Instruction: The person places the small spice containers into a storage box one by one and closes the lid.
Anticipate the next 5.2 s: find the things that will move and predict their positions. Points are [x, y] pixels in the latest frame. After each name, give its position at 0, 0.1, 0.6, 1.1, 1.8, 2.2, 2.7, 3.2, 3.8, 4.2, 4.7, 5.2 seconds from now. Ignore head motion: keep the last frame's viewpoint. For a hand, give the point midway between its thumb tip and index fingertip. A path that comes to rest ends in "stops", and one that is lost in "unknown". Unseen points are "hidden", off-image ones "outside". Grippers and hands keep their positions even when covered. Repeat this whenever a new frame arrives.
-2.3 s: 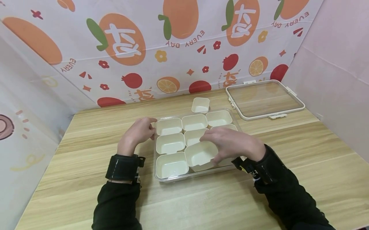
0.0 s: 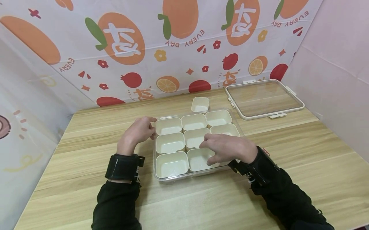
right hand: [195, 157] [195, 157] [199, 142] [202, 117] [201, 99] [199, 99] [198, 102] [192, 105] [189, 106] [192, 106] [196, 102] [197, 102]

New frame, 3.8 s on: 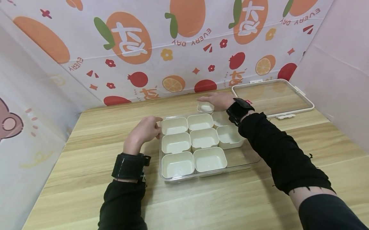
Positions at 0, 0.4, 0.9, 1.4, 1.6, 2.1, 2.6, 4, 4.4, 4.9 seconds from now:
small cream spice container: [206, 106] [206, 106] [207, 105] [207, 105] [206, 99] [209, 93] [212, 93] [226, 104] [230, 109] [232, 119]
right hand: [195, 105] [198, 105] [202, 102] [203, 102] [202, 99] [204, 92] [207, 91] [221, 104] [226, 110] [229, 118]

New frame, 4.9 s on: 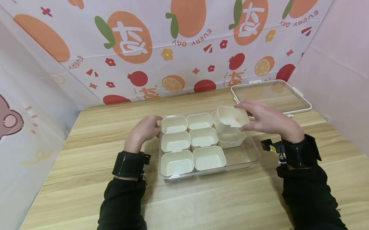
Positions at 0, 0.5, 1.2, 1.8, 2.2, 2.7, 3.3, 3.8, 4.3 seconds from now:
small cream spice container: [232, 119] [234, 121] [237, 135] [238, 142] [236, 146] [236, 148] [237, 151] stops
right hand: [229, 118] [230, 120] [231, 130] [234, 139] [234, 144] [233, 145] [235, 150] [236, 151] [233, 150]

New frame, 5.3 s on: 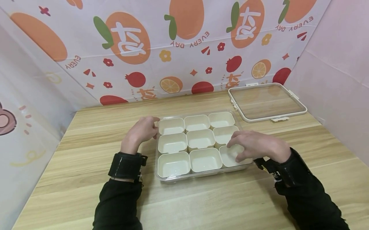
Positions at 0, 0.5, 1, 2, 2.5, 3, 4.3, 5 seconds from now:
right hand: [223, 156] [221, 155] [220, 155] [218, 153] [220, 143] [229, 128] [244, 115] [281, 112]

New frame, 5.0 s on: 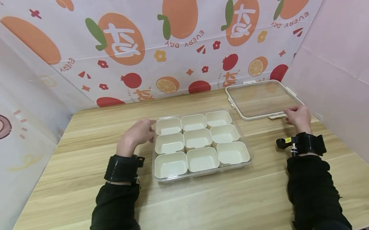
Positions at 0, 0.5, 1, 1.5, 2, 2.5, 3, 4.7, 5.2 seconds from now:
clear lid with cream rim: [264, 100] [264, 99] [265, 99] [264, 99] [265, 99] [265, 99] [265, 98] [265, 95] [263, 83]
right hand: [278, 110] [277, 113] [276, 112] [273, 115] [272, 117] [272, 111] [272, 111] [273, 100] [278, 88]

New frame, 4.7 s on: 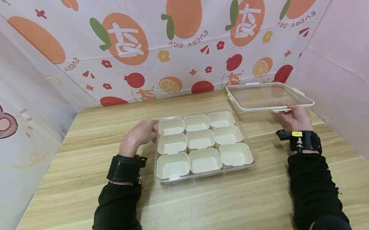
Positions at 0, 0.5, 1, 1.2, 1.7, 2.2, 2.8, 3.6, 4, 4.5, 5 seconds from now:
clear lid with cream rim: [269, 96] [268, 84] [264, 75] [262, 74] [255, 71] [237, 75] [224, 81] [207, 89] [207, 89] [204, 92] [204, 102]
left hand: [148, 130] [148, 129] [148, 128] [148, 127] [147, 123] [148, 109] [152, 100] [149, 102] [149, 102] [145, 102] [140, 106]
right hand: [277, 101] [283, 89] [286, 81] [285, 80] [280, 77] [262, 80] unknown

